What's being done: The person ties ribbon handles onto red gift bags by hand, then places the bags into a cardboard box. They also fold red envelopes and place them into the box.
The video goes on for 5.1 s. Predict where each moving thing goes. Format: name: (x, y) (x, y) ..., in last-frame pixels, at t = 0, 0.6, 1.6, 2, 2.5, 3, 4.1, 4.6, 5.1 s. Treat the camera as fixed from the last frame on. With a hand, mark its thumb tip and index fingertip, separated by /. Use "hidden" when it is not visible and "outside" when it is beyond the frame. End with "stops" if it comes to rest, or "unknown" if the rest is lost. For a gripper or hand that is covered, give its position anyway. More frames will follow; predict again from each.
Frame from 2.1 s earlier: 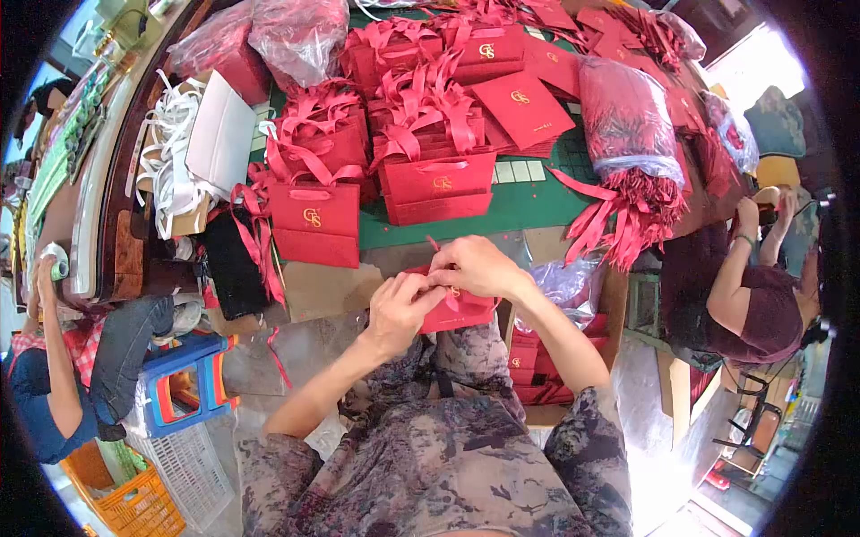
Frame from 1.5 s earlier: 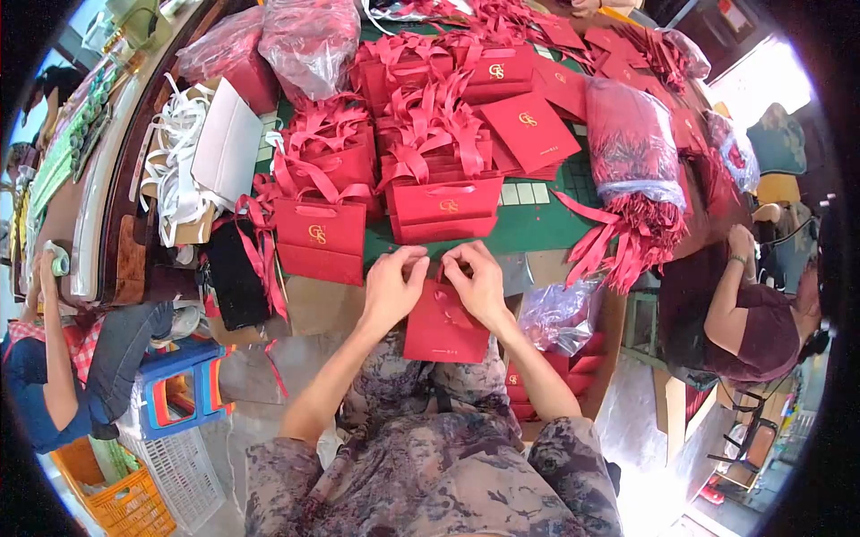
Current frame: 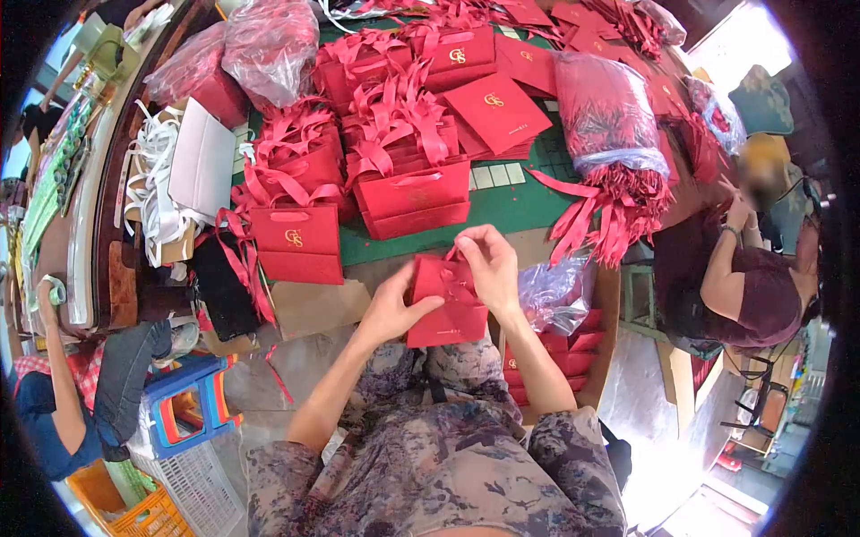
red gift bag with gold logo: (447, 303) (370, 284) (426, 304) (426, 304) (426, 304) (426, 304) (426, 304) (426, 304) (441, 316)
bunch of loose red ribbons: (589, 219) (589, 219) (591, 219) (585, 222) (578, 219) (565, 206) stops
red ribbon handle: (454, 271) (388, 220) (438, 251) (438, 251) (438, 251) (438, 251) (438, 251) (438, 251) (432, 256)
red ribbon handle: hidden hidden hidden hidden hidden hidden (448, 331) (467, 330) (470, 316)
left hand: (440, 297)/(432, 267) (362, 292)/(355, 267) (567, 220)/(595, 193) (600, 182)/(626, 179) (598, 169)/(620, 169) (565, 229)/(587, 211) (438, 333)/(434, 318) (457, 341)/(462, 349) (445, 304)/(447, 277)
right hand: (460, 239)/(458, 238) (564, 264)/(564, 245) (601, 221)/(628, 221) (591, 229)/(606, 215) (525, 210)/(541, 197) (590, 226)/(598, 225) (458, 334)/(457, 327) (470, 324)/(473, 315) (474, 317)/(470, 305)

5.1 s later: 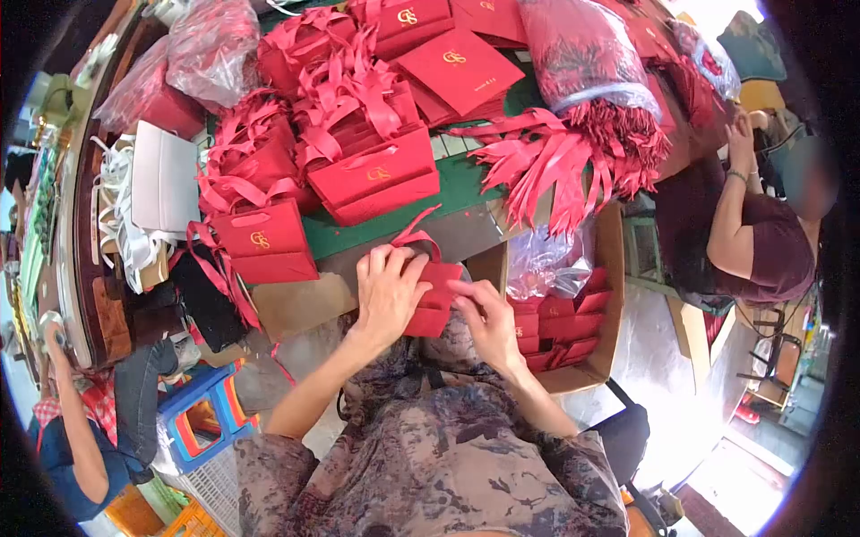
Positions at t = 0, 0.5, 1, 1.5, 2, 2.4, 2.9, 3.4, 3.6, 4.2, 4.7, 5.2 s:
red gift bag with gold logo: (427, 298) (414, 301) (420, 300) (433, 305) (428, 310) (423, 292) (415, 299) (392, 307) stops
red ribbon handle: (415, 232) (398, 239) (398, 241) (408, 249) (401, 246) (395, 239) (394, 229) (383, 241) stops
red ribbon handle: (454, 298) (450, 288) (447, 285) (451, 287) (455, 306) (433, 264) (438, 274) (435, 306) (426, 314) (403, 355) (405, 304) (407, 305)
left hand: (427, 286)/(424, 257) (417, 281)/(415, 268) (422, 283)/(428, 269) (440, 293)/(432, 279) (434, 301)/(430, 296) (422, 283)/(417, 274) (403, 276)/(401, 256) (433, 344)/(423, 314) (421, 355)/(412, 332) (386, 360)/(386, 345) (369, 301)/(365, 285) (365, 287)/(361, 281)
right hand: (458, 299)/(453, 286) (439, 283)/(440, 276) (434, 279)/(439, 274) (457, 271)/(449, 261) (439, 282)/(435, 279) (448, 207)/(444, 202) (474, 281)/(472, 268) (438, 295)/(432, 292) (428, 303)/(423, 298) (390, 367)/(389, 343) (389, 304)/(391, 295) (390, 301)/(395, 296)

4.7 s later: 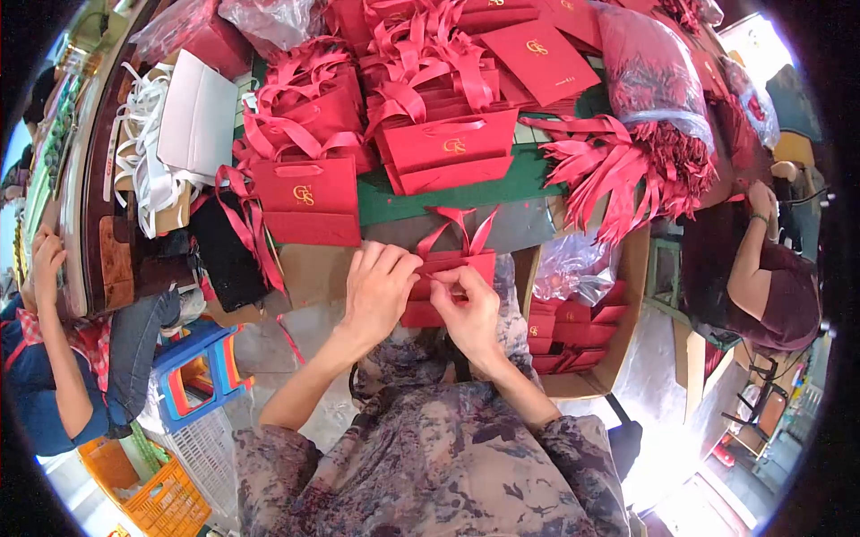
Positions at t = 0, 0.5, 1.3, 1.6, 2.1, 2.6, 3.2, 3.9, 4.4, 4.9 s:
red gift bag with gold logo: (441, 286) (446, 286) (452, 278) (453, 275) (454, 276) (455, 276) (444, 289) (453, 296) (461, 293) (468, 288)
red ribbon handle: (446, 219) (441, 217) (439, 214) (434, 212) (435, 213) (432, 215) (429, 226) (432, 226) (455, 223) (475, 221)
red ribbon handle: (454, 287) (456, 289) (442, 284) (441, 280) (433, 276) (429, 273) (440, 273) (464, 304) (458, 276) (468, 280)
left hand: (416, 279)/(416, 261) (412, 263)/(409, 256) (414, 264)/(411, 260) (409, 265)/(415, 256) (412, 266)/(421, 256) (413, 269)/(421, 256) (426, 283)/(416, 271) (421, 293)/(429, 287) (438, 261)/(418, 244) (447, 237)/(439, 229)
right hand: (437, 285)/(441, 276) (438, 282)/(444, 277) (430, 276)/(438, 275) (427, 274)/(436, 273) (427, 270)/(436, 272) (421, 270)/(431, 267) (452, 277)/(454, 268) (436, 276)/(436, 271) (435, 214)/(432, 216) (486, 206)/(498, 204)

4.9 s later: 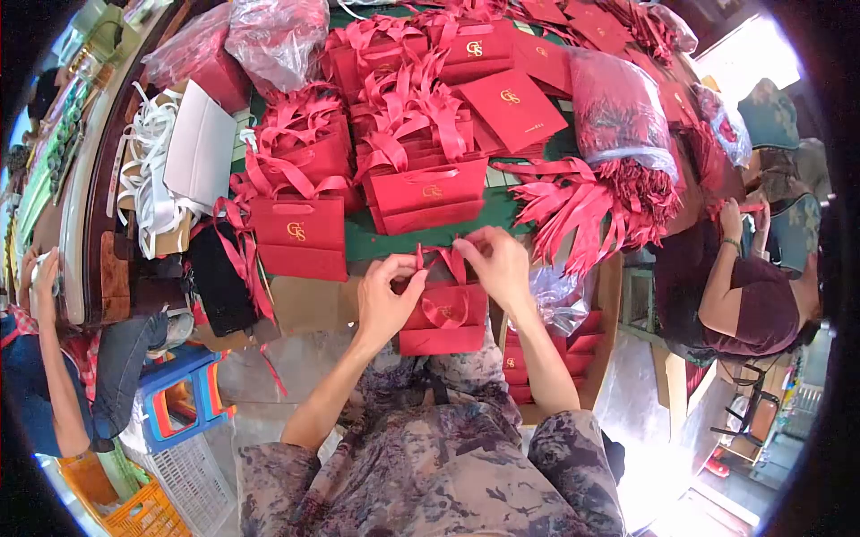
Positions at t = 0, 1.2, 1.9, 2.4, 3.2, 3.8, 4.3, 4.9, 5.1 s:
red gift bag with gold logo: (443, 318) (459, 316) (432, 209) stops
red gift bag with gold logo: (512, 109) (512, 109) (512, 109) (512, 109) (512, 109) (509, 107) (504, 111) (519, 128) (527, 129)
stack of flat red gift bags: (511, 126) (511, 126) (511, 126) (511, 126) (511, 126) (509, 118) (504, 122) (517, 140) (525, 142)
red ribbon handle: (450, 258) (483, 241) hidden hidden hidden hidden hidden hidden hidden
red ribbon handle: (443, 311) (475, 253) (486, 201) (458, 178) (433, 180) stops
left hand: (424, 272)/(418, 266) (441, 319)/(432, 277) (424, 219)/(417, 175) (397, 212)/(363, 184) (454, 266)/(462, 246) (508, 148)/(492, 152) (482, 131)/(484, 143) (505, 156)/(496, 161) (507, 154)/(498, 160)
right hand: (460, 244)/(471, 242) (499, 199)/(490, 198) (488, 211)/(484, 187) (465, 191)/(495, 166) (571, 224)/(577, 215) (530, 121)/(550, 121) (519, 129)/(539, 133) (536, 152)/(559, 156) (547, 185)/(564, 168)

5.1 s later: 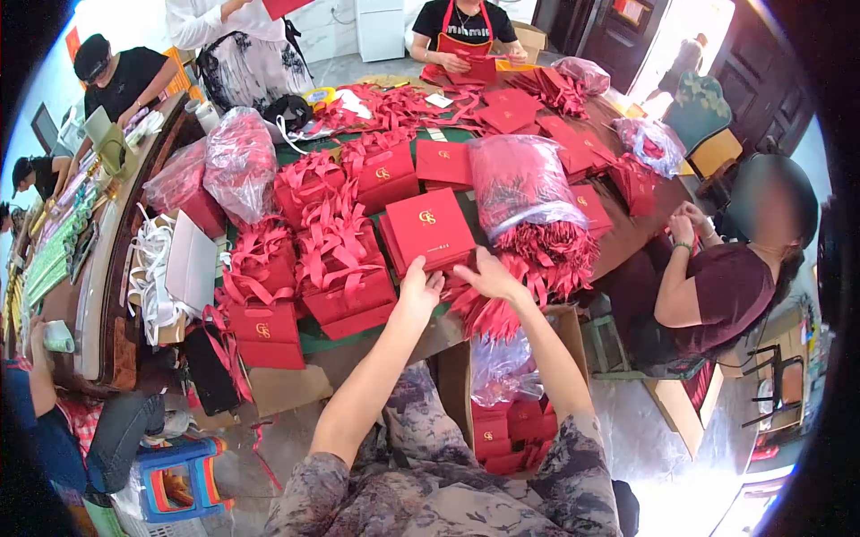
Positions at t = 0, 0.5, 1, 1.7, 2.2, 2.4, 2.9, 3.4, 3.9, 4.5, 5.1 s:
red gift bag with gold logo: (430, 227) (436, 240) (435, 245) (434, 246) (453, 250) (448, 291) (404, 371) (400, 393) (402, 393) (404, 398) (413, 386)
stack of flat red gift bags: (427, 238) (434, 250) (429, 258) stops
bunch of loose red ribbons: (489, 303) (504, 302) (507, 305) (503, 298) stops
red ribbon handle: hidden hidden hidden hidden hidden hidden (481, 370) (422, 379) (434, 388) stops
left hand: (421, 251)/(420, 257) (425, 266)/(423, 274) (436, 295)/(426, 293) (442, 231)/(423, 212) (460, 235)/(455, 219) (439, 284)/(438, 273) (392, 361)/(390, 351) (403, 376)/(404, 367) (398, 377)/(400, 367) (404, 382)/(408, 369) (406, 388)/(415, 370)
right hand: (452, 268)/(474, 250) (493, 301)/(484, 282) (483, 320)/(482, 312) (477, 342)/(477, 334) (464, 350)/(464, 343) (497, 285)/(503, 275) (460, 386)/(464, 383) (415, 380)/(420, 367) (419, 382)/(424, 380) stops

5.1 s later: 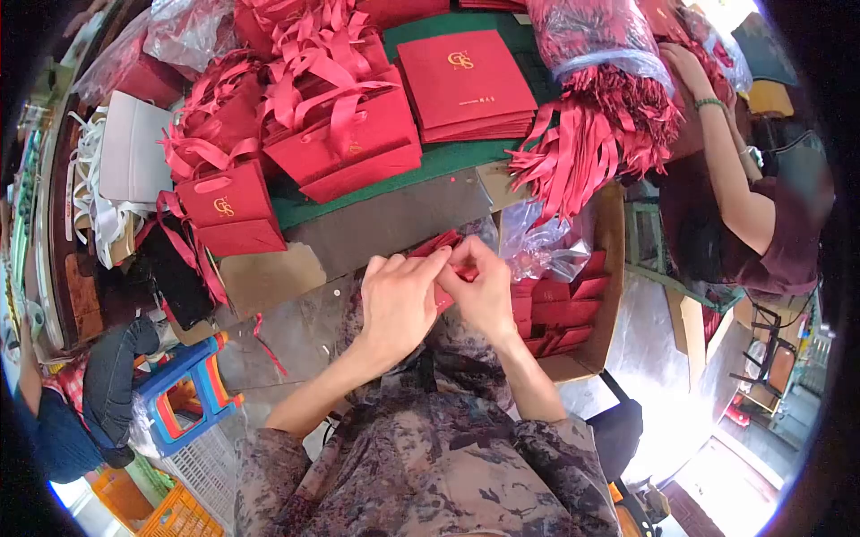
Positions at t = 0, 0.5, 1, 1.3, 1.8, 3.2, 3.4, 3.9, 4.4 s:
red gift bag with gold logo: (438, 271) (439, 274) (450, 294) (457, 307) (457, 322) (452, 310) (447, 308) (435, 301) (435, 301)
red ribbon handle: (462, 271) (458, 269) (468, 279) (478, 304) (484, 321) (473, 280) (482, 289) (466, 309) (451, 315)
left hand: (430, 278)/(444, 250) (445, 271)/(447, 248) (453, 279)/(453, 261) (455, 302)/(468, 290) (456, 319)/(459, 313) (456, 296)/(449, 286) (458, 284)/(449, 273) (458, 339)/(460, 324) (423, 323)/(441, 325)
right hand: (442, 264)/(452, 264) (449, 272)/(464, 248) (458, 252)/(452, 245) (473, 279)/(464, 274) (475, 306)/(469, 300) (500, 242)/(500, 238) (506, 303)/(507, 286) (468, 304)/(465, 294) (443, 360)/(427, 349)

